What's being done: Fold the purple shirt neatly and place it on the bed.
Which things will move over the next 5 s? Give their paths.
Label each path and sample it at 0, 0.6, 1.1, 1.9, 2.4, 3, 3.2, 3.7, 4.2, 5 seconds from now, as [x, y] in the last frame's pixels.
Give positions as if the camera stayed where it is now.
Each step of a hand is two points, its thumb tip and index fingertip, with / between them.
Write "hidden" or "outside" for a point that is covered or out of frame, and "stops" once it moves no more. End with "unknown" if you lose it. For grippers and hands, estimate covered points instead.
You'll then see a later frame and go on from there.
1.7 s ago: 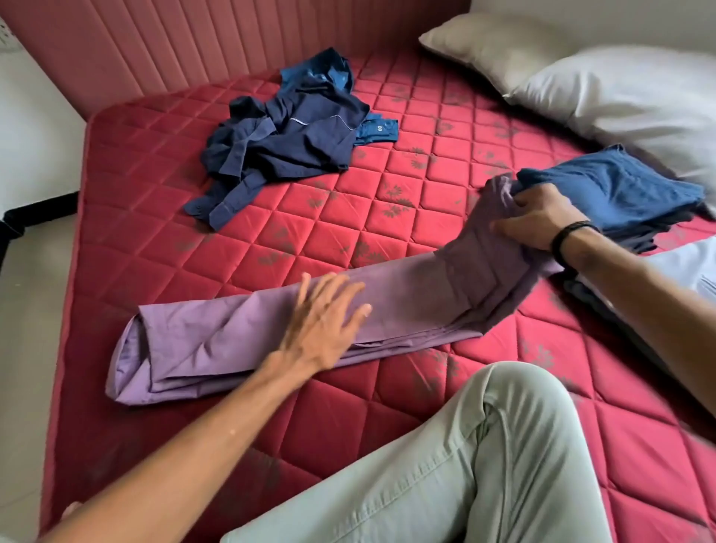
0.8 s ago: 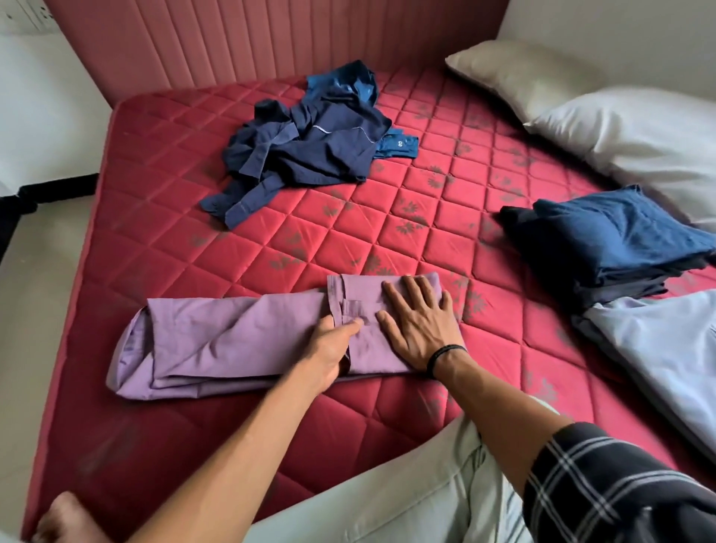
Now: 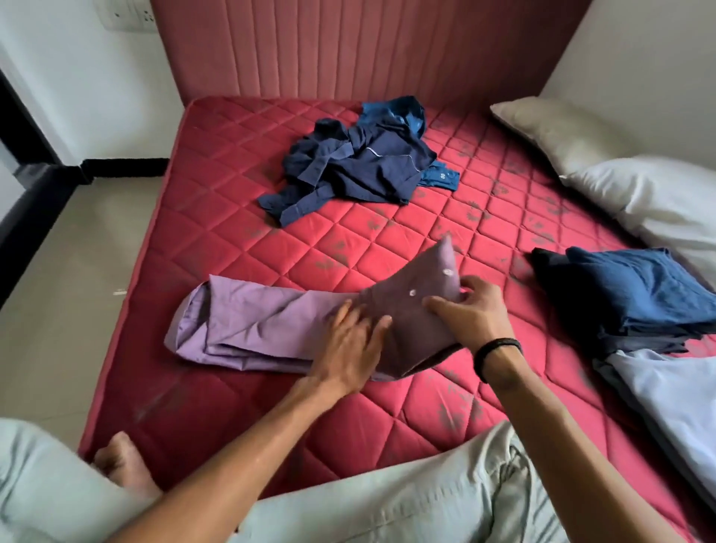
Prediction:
purple shirt: [317, 322] [256, 313] [248, 311] [261, 323] [268, 325] [229, 345] [289, 310] [305, 349] stops
left hand: [367, 314]/[377, 314] [238, 293]/[239, 296] [259, 304]/[251, 284] [255, 315]/[247, 285] [246, 312]/[226, 284] [164, 273]/[247, 292] [253, 280]/[280, 295] [280, 372]/[252, 400] [258, 335]/[250, 360] [278, 329]/[265, 341]
right hand: [420, 301]/[440, 292] [274, 328]/[283, 286] [247, 348]/[259, 298] [262, 334]/[278, 291] [313, 307]/[343, 307] [268, 364]/[231, 347] [281, 374]/[263, 355] [347, 355]/[358, 353] [345, 338]/[351, 341] [341, 332]/[347, 339]

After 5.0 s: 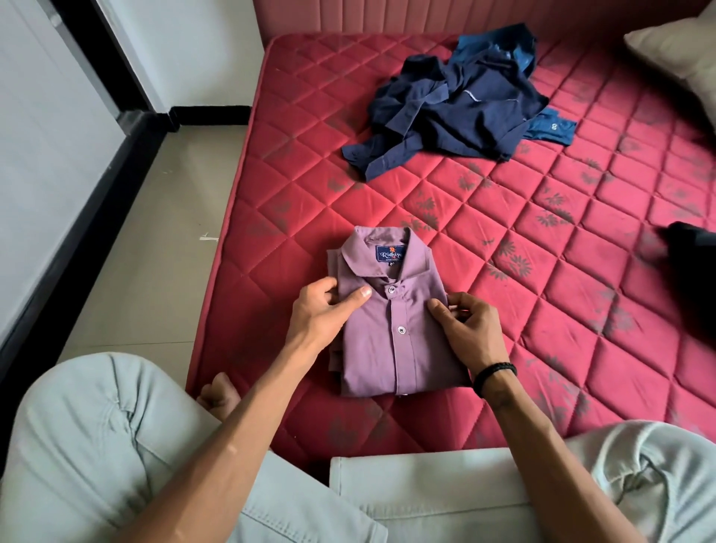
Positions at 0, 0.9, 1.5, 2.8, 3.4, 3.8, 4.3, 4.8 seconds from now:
purple shirt: [395, 317] [408, 443] [404, 382] [393, 286] [389, 289] [393, 286] [392, 293] [392, 293]
left hand: [371, 292]/[352, 302] outside [341, 295]/[379, 289] [389, 217]/[380, 197] [383, 221]/[382, 189] [384, 220]/[375, 185] stops
right hand: [432, 301]/[438, 310] outside [441, 311]/[427, 308] [424, 201]/[431, 202] [404, 188]/[401, 200] [403, 180]/[407, 174] [422, 210]/[424, 191] [396, 190]/[386, 196]

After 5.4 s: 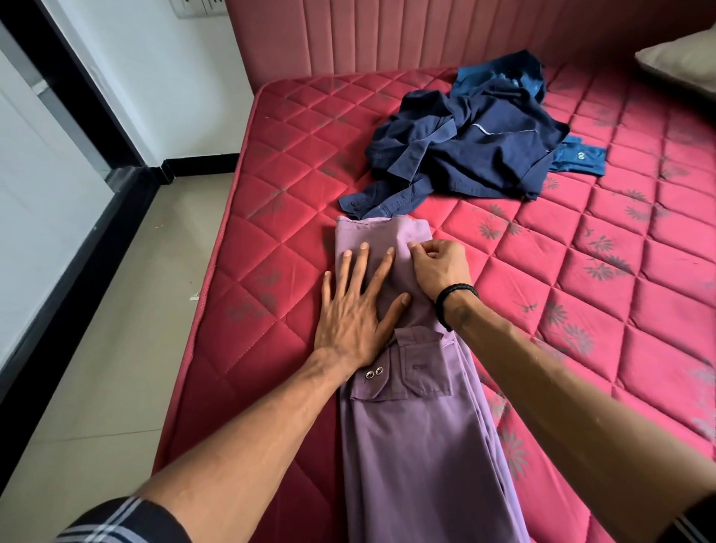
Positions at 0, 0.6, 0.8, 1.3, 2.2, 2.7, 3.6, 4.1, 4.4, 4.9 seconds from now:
purple shirt: [414, 386] [412, 385] [413, 392] [416, 399] outside outside outside outside outside [430, 439]
left hand: [401, 295]/[383, 251] [397, 286]/[377, 253] [389, 261]/[324, 220] [385, 260]/[357, 211] [408, 525]/[422, 505] outside/[440, 493] [475, 476]/[469, 460] outside/[392, 536] unknown
right hand: [414, 244]/[414, 262] [429, 266]/[426, 262] [413, 233]/[431, 245] [435, 268]/[435, 241] [524, 498]/[475, 451] outside outside outside unknown

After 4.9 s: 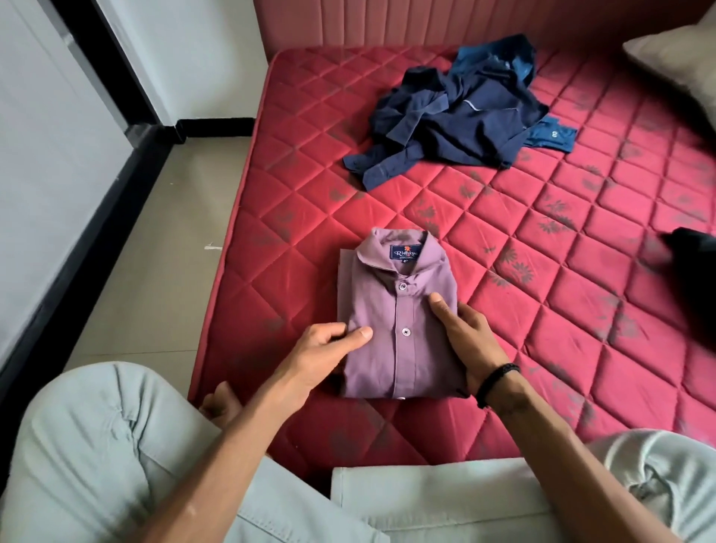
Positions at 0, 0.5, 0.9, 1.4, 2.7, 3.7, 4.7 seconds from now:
purple shirt: [401, 319] [398, 317] [395, 316] [402, 315] [400, 330] [395, 322] [548, 327]
left hand: [376, 333]/[356, 354] [363, 280]/[364, 279] [355, 271]/[348, 284] [372, 327]/[356, 342] [365, 248]/[361, 254] [368, 303]/[333, 282] [539, 363]/[486, 337]
right hand: [430, 296]/[425, 302] [423, 290]/[426, 283] [420, 287]/[438, 283] [441, 321]/[451, 326] [430, 308]/[431, 269] [396, 326]/[415, 294] [544, 285]/[518, 297]

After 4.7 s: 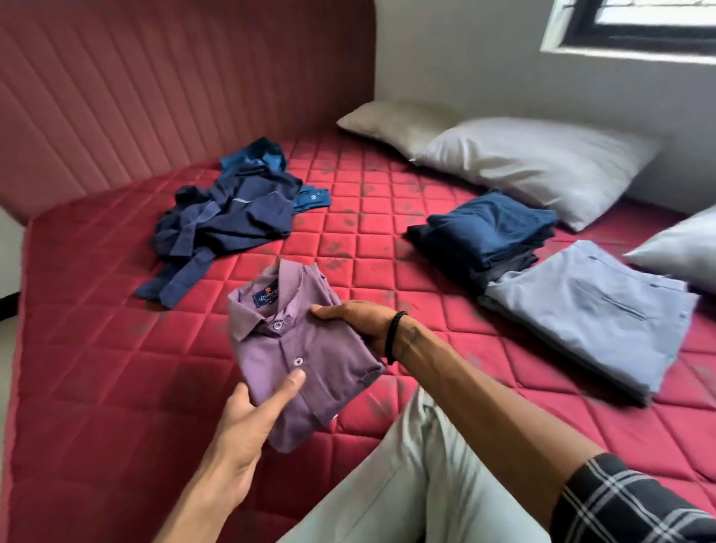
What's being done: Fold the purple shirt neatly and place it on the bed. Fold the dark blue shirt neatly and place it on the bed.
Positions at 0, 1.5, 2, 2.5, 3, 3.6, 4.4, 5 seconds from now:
purple shirt: [300, 353] outside outside outside hidden hidden hidden hidden
dark navy blue shirt: [226, 215] [226, 215] [226, 215] [226, 215] [226, 215] [226, 215] [242, 263] [251, 295]
left hand: [310, 381]/[289, 381] outside/[708, 356] [694, 471]/[662, 416] [622, 422]/[619, 404] [339, 343]/[341, 336] [174, 314]/[153, 301] [221, 395]/[219, 388] [173, 478]/[189, 455]
right hand: [305, 320]/[304, 336] outside outside [623, 418]/[635, 390] [346, 371]/[340, 348] [185, 310]/[193, 299] [238, 456]/[281, 427] [217, 307]/[234, 307]

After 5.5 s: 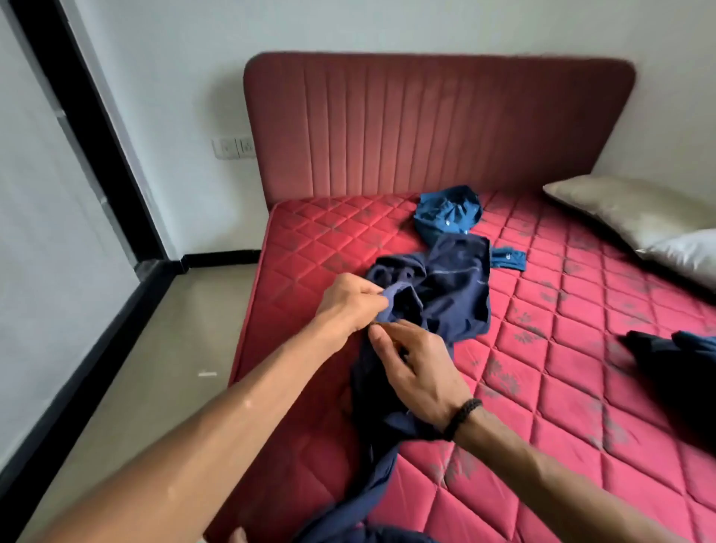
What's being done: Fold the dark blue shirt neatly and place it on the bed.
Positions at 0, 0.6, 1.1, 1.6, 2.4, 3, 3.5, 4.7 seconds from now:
dark navy blue shirt: [416, 325] [346, 210] [382, 78] outside [400, 384] [389, 538] outside outside
left hand: [384, 297]/[378, 301] outside unknown
right hand: [378, 321]/[380, 342] outside unknown

